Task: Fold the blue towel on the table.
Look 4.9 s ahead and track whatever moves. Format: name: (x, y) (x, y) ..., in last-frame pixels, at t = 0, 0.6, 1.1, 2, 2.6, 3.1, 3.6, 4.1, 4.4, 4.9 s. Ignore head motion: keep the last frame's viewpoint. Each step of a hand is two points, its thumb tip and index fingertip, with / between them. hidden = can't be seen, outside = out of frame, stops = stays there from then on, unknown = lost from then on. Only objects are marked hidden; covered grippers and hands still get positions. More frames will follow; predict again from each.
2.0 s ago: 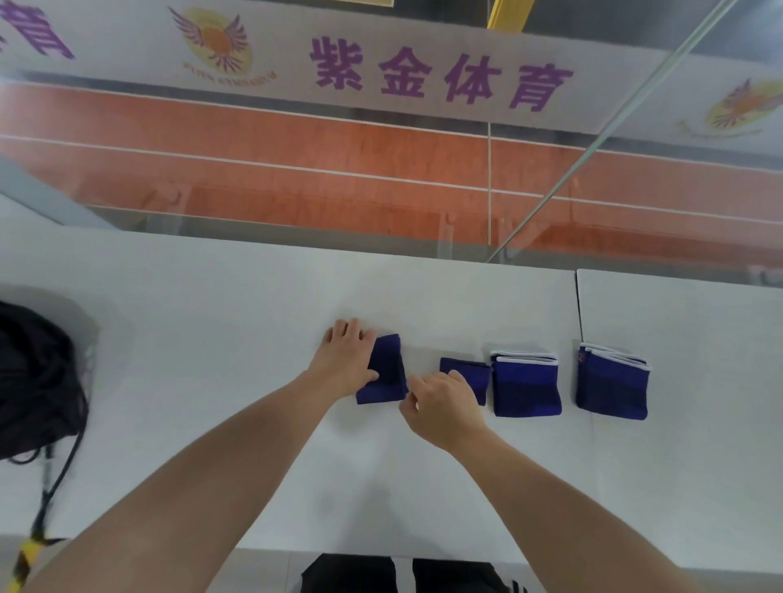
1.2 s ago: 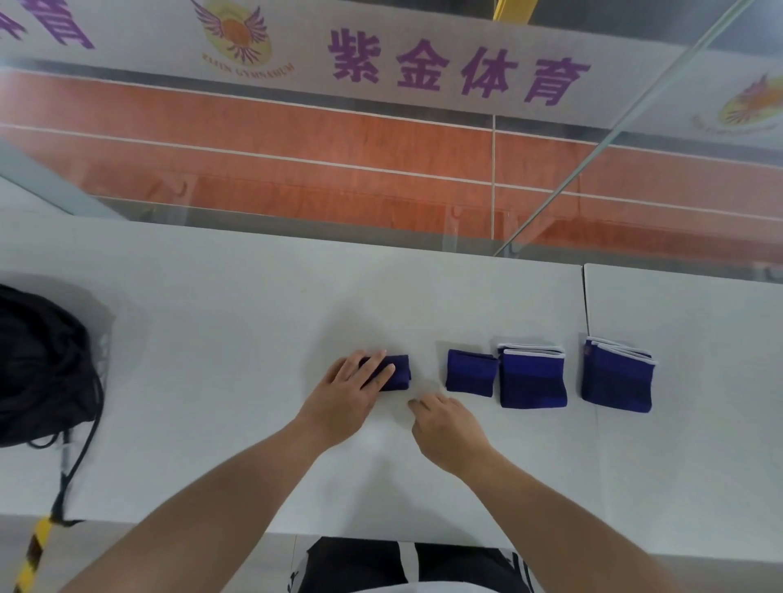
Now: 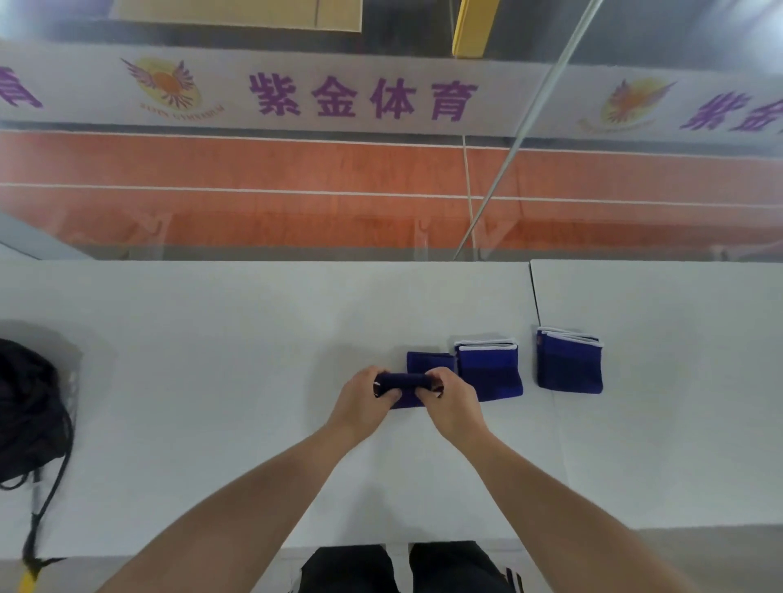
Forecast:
small dark blue towel: (405, 389) (433, 370) (418, 370) (388, 363) stops
small dark blue towel: (431, 363) (431, 363) (425, 382) hidden hidden hidden hidden hidden hidden hidden
blue towel with white trim: (489, 370) (489, 370) (489, 370) (489, 370) (500, 385) (527, 412) (595, 360) (608, 339) (594, 354) (586, 368)
left hand: (396, 391)/(393, 378) (423, 367)/(417, 350) (405, 370)/(406, 365) (448, 348)/(451, 341) (484, 378)/(483, 344) (496, 406)/(516, 392) (569, 361)/(572, 352) (570, 337)/(572, 327) (541, 364)/(560, 348) (574, 357)/(561, 327)
right hand: (422, 390)/(424, 380) (446, 368)/(457, 360) (441, 375)/(451, 371) (497, 365)/(499, 383) (547, 401)/(545, 412) (533, 406)/(532, 377) (604, 358)/(603, 348) (629, 347)/(630, 337) (627, 385)/(632, 376) (607, 373)/(607, 390)

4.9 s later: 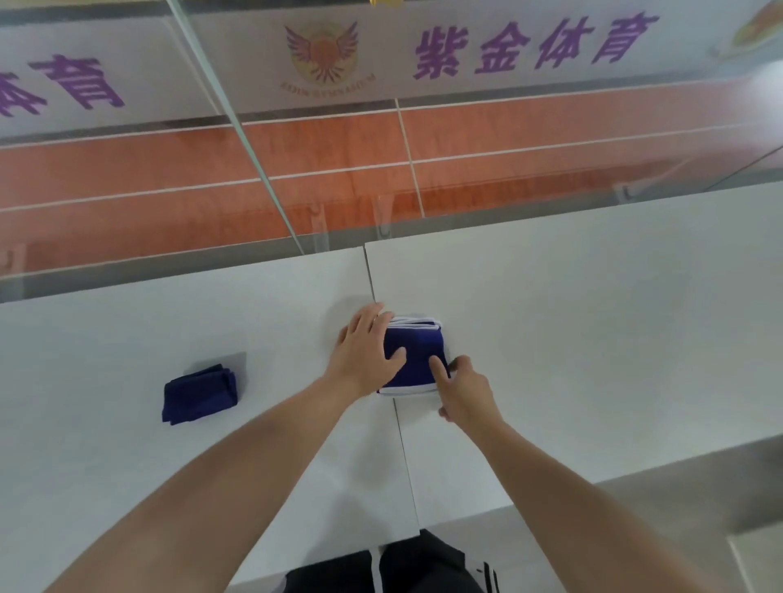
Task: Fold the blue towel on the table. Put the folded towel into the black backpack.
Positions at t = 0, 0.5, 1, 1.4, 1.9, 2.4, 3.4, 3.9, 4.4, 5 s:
blue towel with white trim: (412, 358) (402, 382) (333, 400) outside outside outside outside outside outside outside
left hand: (399, 349)/(390, 317) (398, 386)/(372, 364) (335, 399)/(326, 381) outside/(30, 553) outside outside outside outside outside outside
right hand: (435, 359)/(447, 375) (419, 375)/(428, 384) (343, 381)/(350, 379) (27, 578)/(67, 540) outside outside outside outside outside outside

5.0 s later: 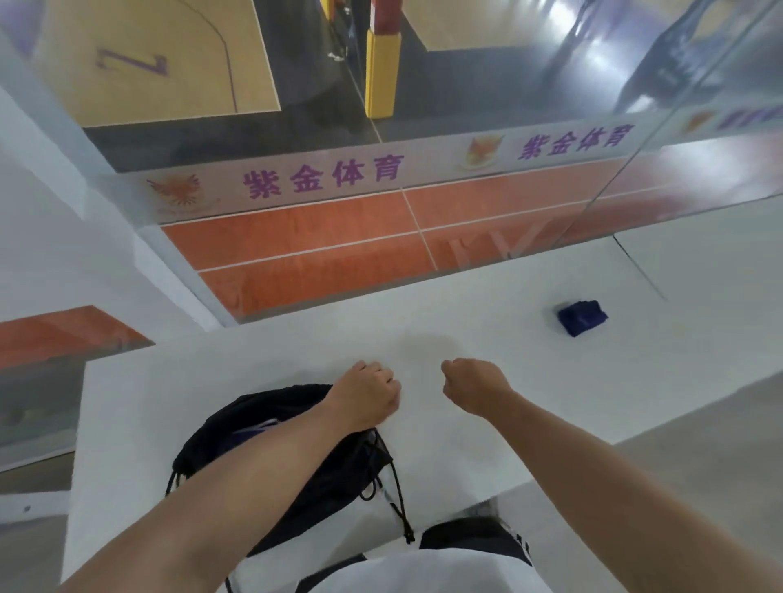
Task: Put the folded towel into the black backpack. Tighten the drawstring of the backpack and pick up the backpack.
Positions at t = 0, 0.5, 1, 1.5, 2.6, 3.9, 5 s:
small dark blue towel: (581, 318) (581, 318) (570, 319) (521, 343) (303, 443) hidden hidden
black drawstring backpack: (288, 468) (288, 468) (288, 468) (288, 468) (288, 468) (282, 443) (311, 418)
left hand: (391, 395)/(375, 402) (541, 333)/(531, 344) (574, 318)/(563, 317) (517, 342)/(504, 328) (253, 492)/(258, 465) (129, 457)/(137, 460) (18, 518)/(35, 537)
right hand: (453, 379)/(454, 380) (601, 320)/(609, 328) (577, 316)/(575, 302) (528, 341)/(529, 342) (304, 456)/(317, 445) (363, 354)/(368, 365) (465, 298)/(469, 323)

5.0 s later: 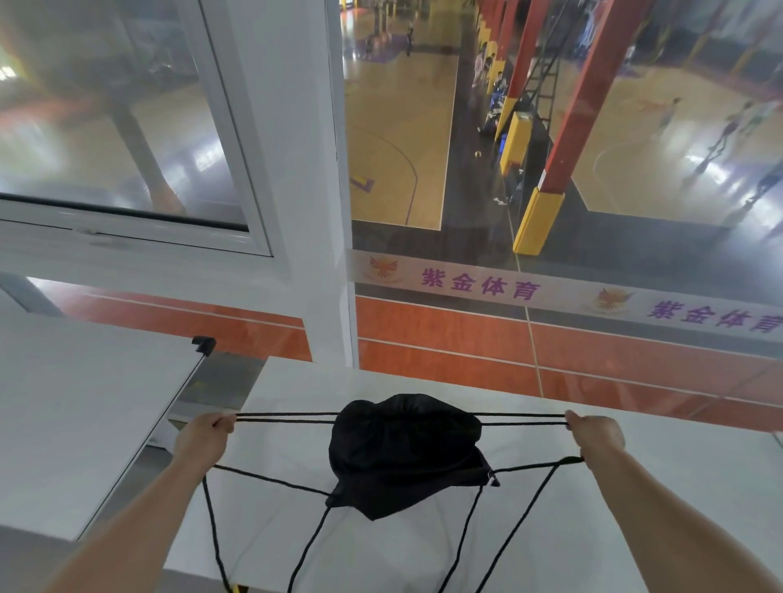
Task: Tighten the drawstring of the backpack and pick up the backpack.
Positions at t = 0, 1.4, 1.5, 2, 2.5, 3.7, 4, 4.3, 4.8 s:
black drawstring backpack: (406, 454) (418, 464) (418, 461) (417, 465) (420, 464) outside hidden hidden hidden
left hand: (227, 421)/(230, 438) (393, 407)/(381, 424) (390, 399)/(374, 417) (361, 426)/(363, 418) (432, 451)/(414, 415) outside unknown
right hand: (566, 412)/(566, 435) (476, 408)/(495, 425) (479, 402)/(505, 417) (500, 433)/(507, 442) (454, 433)/(458, 386) outside unknown

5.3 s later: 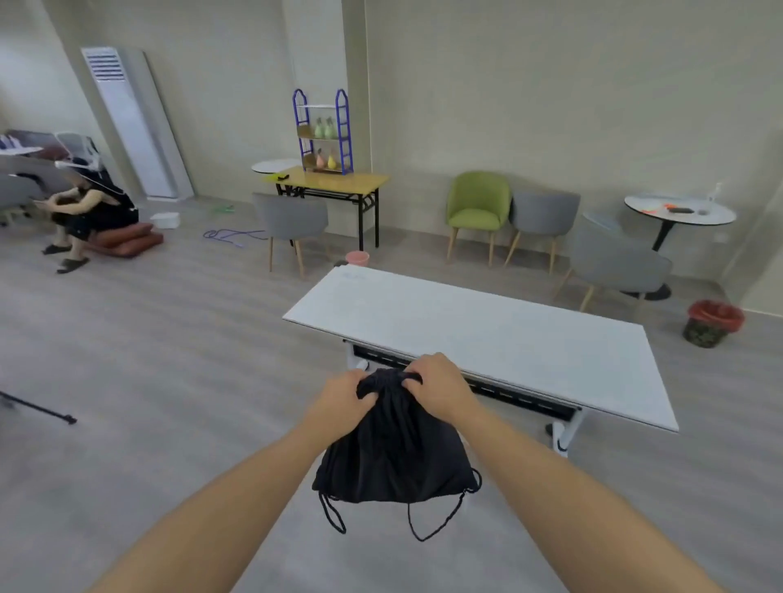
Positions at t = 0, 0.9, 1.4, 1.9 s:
black drawstring backpack: (395, 445) (398, 277) (405, 278) (405, 276)
left hand: (374, 393)/(370, 396) (393, 253)/(392, 257) (402, 246)/(402, 248) (402, 246)/(403, 247)
right hand: (406, 379)/(411, 392) (413, 250)/(415, 256) (421, 246)/(423, 252) (429, 246)/(431, 250)

